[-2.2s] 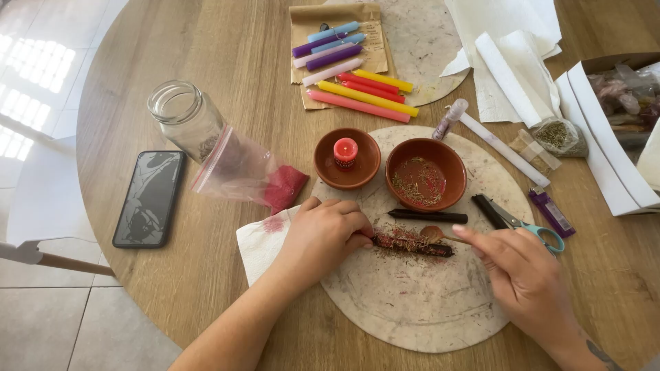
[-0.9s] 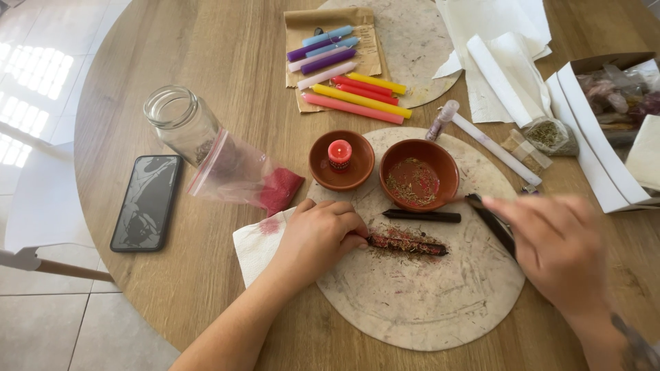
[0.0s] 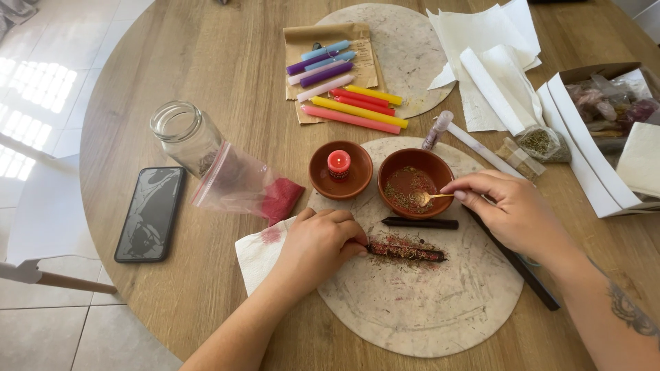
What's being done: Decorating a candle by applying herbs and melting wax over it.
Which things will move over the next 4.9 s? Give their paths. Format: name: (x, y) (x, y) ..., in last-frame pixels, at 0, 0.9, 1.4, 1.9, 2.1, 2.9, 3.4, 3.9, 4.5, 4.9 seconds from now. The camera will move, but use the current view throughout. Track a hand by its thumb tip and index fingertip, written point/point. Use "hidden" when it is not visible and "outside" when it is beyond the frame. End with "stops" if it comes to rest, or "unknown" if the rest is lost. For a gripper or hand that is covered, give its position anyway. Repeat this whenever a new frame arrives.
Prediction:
small gold spoon with white handle: (452, 195) (474, 246) (468, 245) (462, 245) (458, 246) (456, 247) (468, 250) (465, 188) (453, 193) (445, 196)
right hand: (460, 196)/(445, 192) (502, 254)/(476, 237) (491, 253)/(472, 234) (494, 255)/(462, 242) (488, 255)/(459, 238) (488, 255)/(459, 238) (511, 261)/(475, 246) (488, 208)/(475, 185) (482, 192)/(443, 176) (466, 199)/(446, 192)

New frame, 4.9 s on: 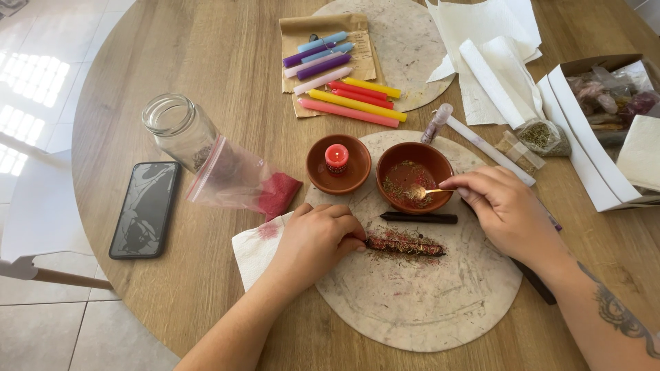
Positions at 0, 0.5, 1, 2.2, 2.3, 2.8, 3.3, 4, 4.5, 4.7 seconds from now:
small gold spoon with white handle: (443, 190) (464, 217) (471, 240) (424, 174) stops
long black candle: (522, 268) (522, 268) (522, 268) (542, 200) (508, 185) (403, 170) (391, 163) (388, 162) (400, 162) (426, 174)
right hand: (465, 192)/(444, 186) (487, 227)/(469, 214) (503, 251)/(473, 238) (555, 223)/(550, 204) (530, 208)/(517, 182) (407, 179)/(402, 161) (399, 169)/(394, 153) (397, 168)/(393, 151) (413, 170)/(403, 152) (437, 184)/(427, 163)

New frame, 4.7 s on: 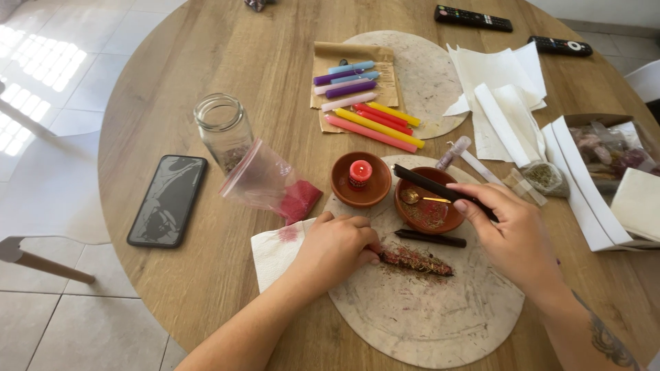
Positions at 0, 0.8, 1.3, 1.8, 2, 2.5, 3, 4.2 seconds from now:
long black candle: (451, 195) (515, 276) (516, 274) (518, 270) (518, 269) (522, 267) stops
right hand: (459, 205)/(449, 186) (546, 282)/(523, 268) (554, 281)/(521, 267) (552, 274)/(522, 263) (560, 275)/(523, 264) (562, 270)/(527, 261) (565, 270)/(529, 261) (565, 268)/(533, 260)

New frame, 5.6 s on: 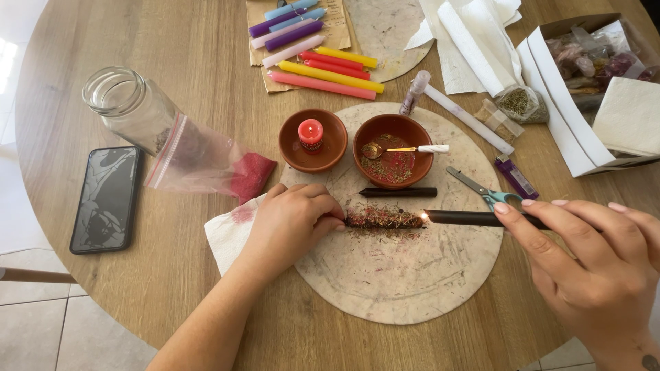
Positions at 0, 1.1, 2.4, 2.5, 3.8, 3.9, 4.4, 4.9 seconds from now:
long black candle: (494, 220) (490, 217) (483, 215) (482, 215) (476, 214) stops
right hand: (539, 218)/(504, 209) (528, 213)/(499, 208) (536, 211)/(493, 205) (525, 208)/(491, 206) (523, 206)/(485, 205) (516, 208)/(482, 203) (514, 207)/(482, 202) (512, 204)/(481, 202)

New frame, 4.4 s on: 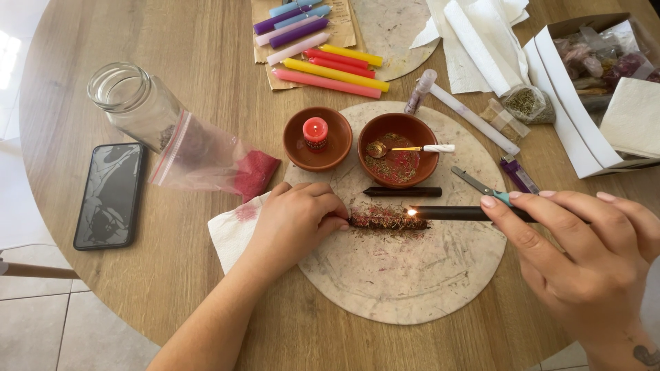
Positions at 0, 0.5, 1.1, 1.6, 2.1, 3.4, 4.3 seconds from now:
long black candle: (481, 213) (481, 213) (477, 212) (474, 212) (472, 210) (468, 209) (463, 209)
right hand: (522, 208)/(489, 202) (520, 205)/(489, 202) (523, 203)/(481, 200) (511, 201)/(479, 201) (514, 200)/(478, 200) (512, 201)/(473, 197) (511, 203)/(468, 197)

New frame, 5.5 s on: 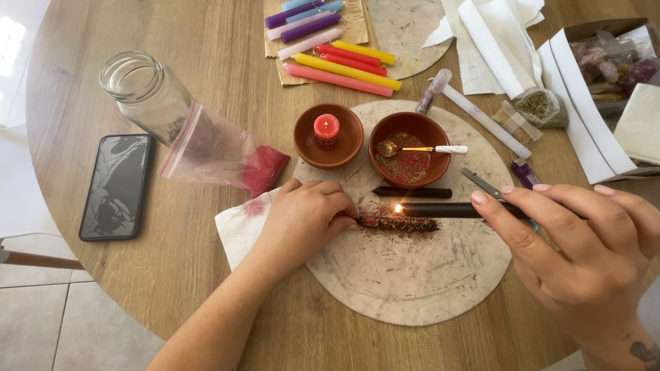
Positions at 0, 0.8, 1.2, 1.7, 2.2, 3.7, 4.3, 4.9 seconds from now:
long black candle: (471, 210) (467, 208) (467, 208) (462, 207) (460, 206) (455, 205) stops
right hand: (516, 201)/(478, 198) (492, 194)/(472, 198) (486, 194)/(474, 197) (496, 194)/(466, 195) (496, 195)/(463, 194) (492, 194)/(457, 194) (496, 193)/(457, 194) (492, 190)/(452, 193)

